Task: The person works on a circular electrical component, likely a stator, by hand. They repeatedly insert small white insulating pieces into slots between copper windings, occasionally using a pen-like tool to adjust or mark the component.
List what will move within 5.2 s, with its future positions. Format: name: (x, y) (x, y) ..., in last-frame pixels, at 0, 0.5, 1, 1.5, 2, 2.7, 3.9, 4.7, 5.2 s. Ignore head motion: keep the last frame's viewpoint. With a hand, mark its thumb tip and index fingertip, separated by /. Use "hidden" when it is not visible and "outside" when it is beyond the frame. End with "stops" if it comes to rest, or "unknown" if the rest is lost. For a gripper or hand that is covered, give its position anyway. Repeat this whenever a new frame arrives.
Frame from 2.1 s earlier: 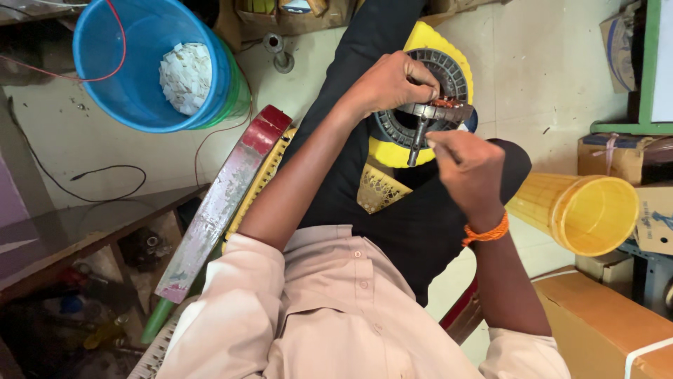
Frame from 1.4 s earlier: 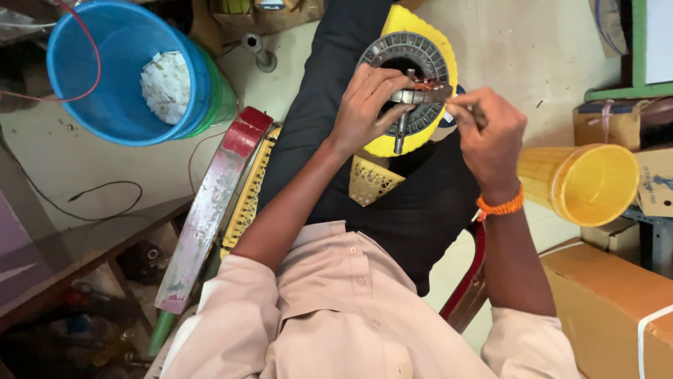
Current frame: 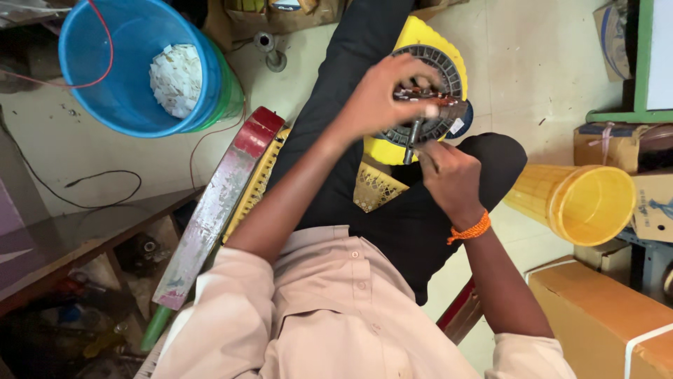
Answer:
left hand: (430, 111)/(433, 83) (427, 123)/(428, 91) (427, 119)/(431, 88) (445, 105)/(436, 82) (449, 89)/(445, 79) (426, 89)/(436, 81) (433, 122)/(437, 89) (429, 124)/(436, 91) (434, 127)/(439, 94)
right hand: (420, 152)/(425, 151) (460, 115)/(469, 114) (460, 104)/(469, 107) (457, 66)/(465, 67) (463, 67)/(470, 68) (431, 122)/(436, 120) (470, 149)/(474, 148) (468, 110)/(475, 111) (472, 71)/(478, 72)

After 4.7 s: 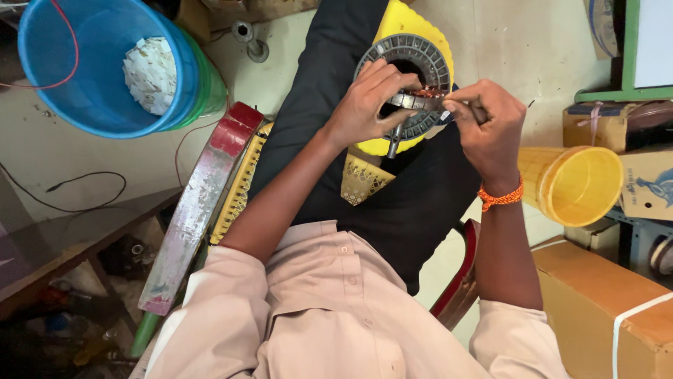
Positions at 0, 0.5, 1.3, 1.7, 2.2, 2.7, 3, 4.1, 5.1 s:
left hand: (410, 114)/(415, 80) (415, 117)/(418, 82) (412, 84)/(421, 78) (411, 119)/(418, 81) (409, 117)/(408, 91) (432, 83)/(425, 56) (415, 84)/(423, 80) (414, 113)/(421, 81) (428, 78)/(435, 70)
right hand: (448, 98)/(456, 99) (452, 57)/(458, 58) (422, 116)/(426, 111) (410, 147)/(412, 146) (447, 107)/(455, 108) (432, 61)/(444, 56) (433, 90)/(438, 86) (445, 139)/(450, 137) (433, 63)/(445, 60)

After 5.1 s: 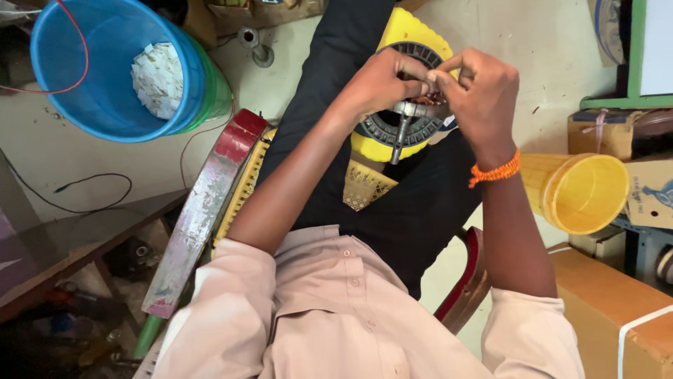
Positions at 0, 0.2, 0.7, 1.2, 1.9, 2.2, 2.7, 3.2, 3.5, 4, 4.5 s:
left hand: (430, 88)/(436, 80) (414, 93)/(424, 86) (413, 93)/(422, 88) (419, 123)/(420, 94) (414, 122)/(417, 92) (420, 123)/(421, 92) (440, 91)/(439, 83) (412, 94)/(422, 86) (412, 122)/(413, 88) (408, 124)/(406, 101) (410, 121)/(407, 96)
right hand: (434, 73)/(446, 70) (426, 107)/(432, 105) (415, 142)/(415, 138) (457, 137)/(464, 137) (454, 101)/(460, 106) (445, 63)/(452, 65) (441, 62)/(453, 60) (422, 132)/(426, 127) (415, 156)/(415, 152) (453, 120)/(462, 121) (449, 96)/(454, 95)

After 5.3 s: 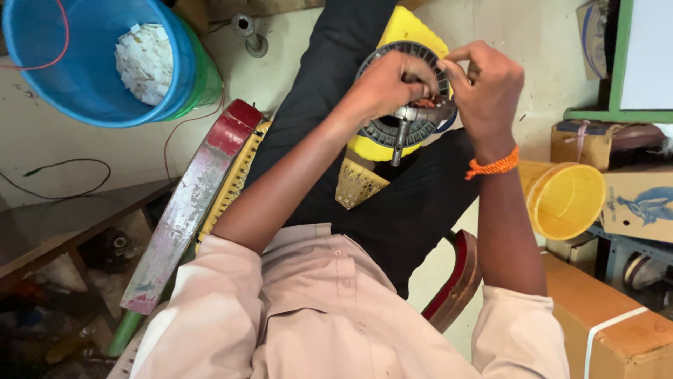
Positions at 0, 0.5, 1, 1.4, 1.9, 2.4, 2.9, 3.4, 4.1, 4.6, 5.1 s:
metal stator with copper windings and shaft: (410, 112) (407, 104) (401, 122) (402, 109) (402, 112) (401, 121) (404, 126) (406, 125) (411, 105) (402, 128) (405, 126)
left hand: (435, 91)/(442, 83) (424, 80)/(427, 70) (399, 104)/(406, 96) (408, 94)/(415, 85) (411, 117)/(418, 87) (390, 128)/(398, 105) (396, 132)/(399, 111) (399, 132)/(403, 106) (428, 87)/(432, 73) (400, 109)/(408, 104) (403, 109)/(413, 104)
right hand: (441, 62)/(453, 60) (443, 56)/(455, 56) (420, 142)/(425, 136) (404, 134)/(410, 128) (396, 153)/(396, 147) (461, 161)/(466, 164) (458, 117)/(465, 124) (462, 106)/(469, 116) (428, 70)/(441, 65) (438, 156)/(437, 149) (435, 162)/(424, 152)

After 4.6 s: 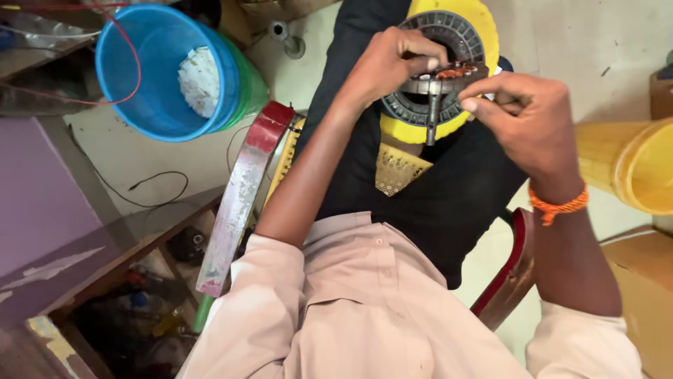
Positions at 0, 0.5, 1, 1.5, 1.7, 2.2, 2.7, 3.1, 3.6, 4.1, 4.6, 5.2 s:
left hand: (434, 66)/(442, 59) (437, 66)/(447, 57) (444, 93)/(448, 59) (447, 99)/(438, 69) (449, 98)/(438, 69) (465, 56)/(461, 38) (446, 64)/(457, 54) (456, 104)/(460, 58) (446, 99)/(446, 69) (449, 96)/(446, 64) (449, 97)/(444, 66) (467, 56)/(473, 49)
right hand: (474, 104)/(473, 97) (472, 112)/(459, 102) (468, 132)/(450, 123) (498, 89)/(505, 90) (502, 52)/(504, 56) (469, 30)/(477, 22) (462, 99)/(465, 93) (459, 125)/(463, 121) (486, 71)/(491, 72) (482, 61)/(491, 61) (484, 38)/(493, 38) (479, 31)/(492, 28)

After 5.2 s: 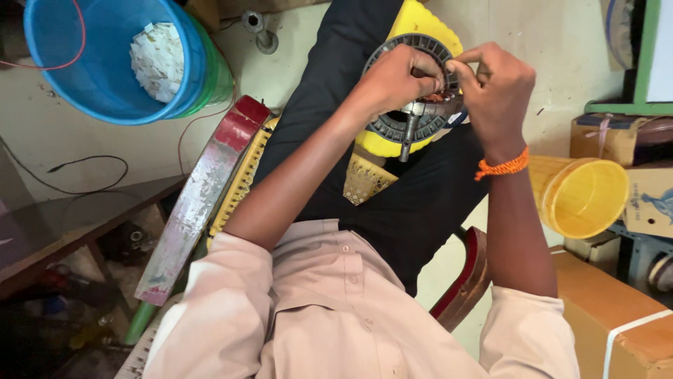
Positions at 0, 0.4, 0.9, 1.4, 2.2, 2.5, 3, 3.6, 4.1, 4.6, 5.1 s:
left hand: (437, 84)/(443, 79) (423, 89)/(430, 81) (420, 118)/(421, 88) (422, 120)/(420, 91) (423, 89)/(433, 80) (421, 92)/(430, 82) (424, 98)/(429, 74) (417, 122)/(416, 96) (414, 120)/(413, 94) (432, 94)/(425, 69) (418, 91)/(426, 84)
right hand: (451, 64)/(462, 63) (425, 127)/(432, 121) (447, 142)/(455, 142) (450, 83)/(458, 86) (435, 119)/(440, 111) (430, 123)/(435, 117) (413, 148)/(409, 144) (462, 114)/(470, 122) (443, 77)/(446, 75) (451, 66)/(456, 61) (441, 103)/(442, 96)

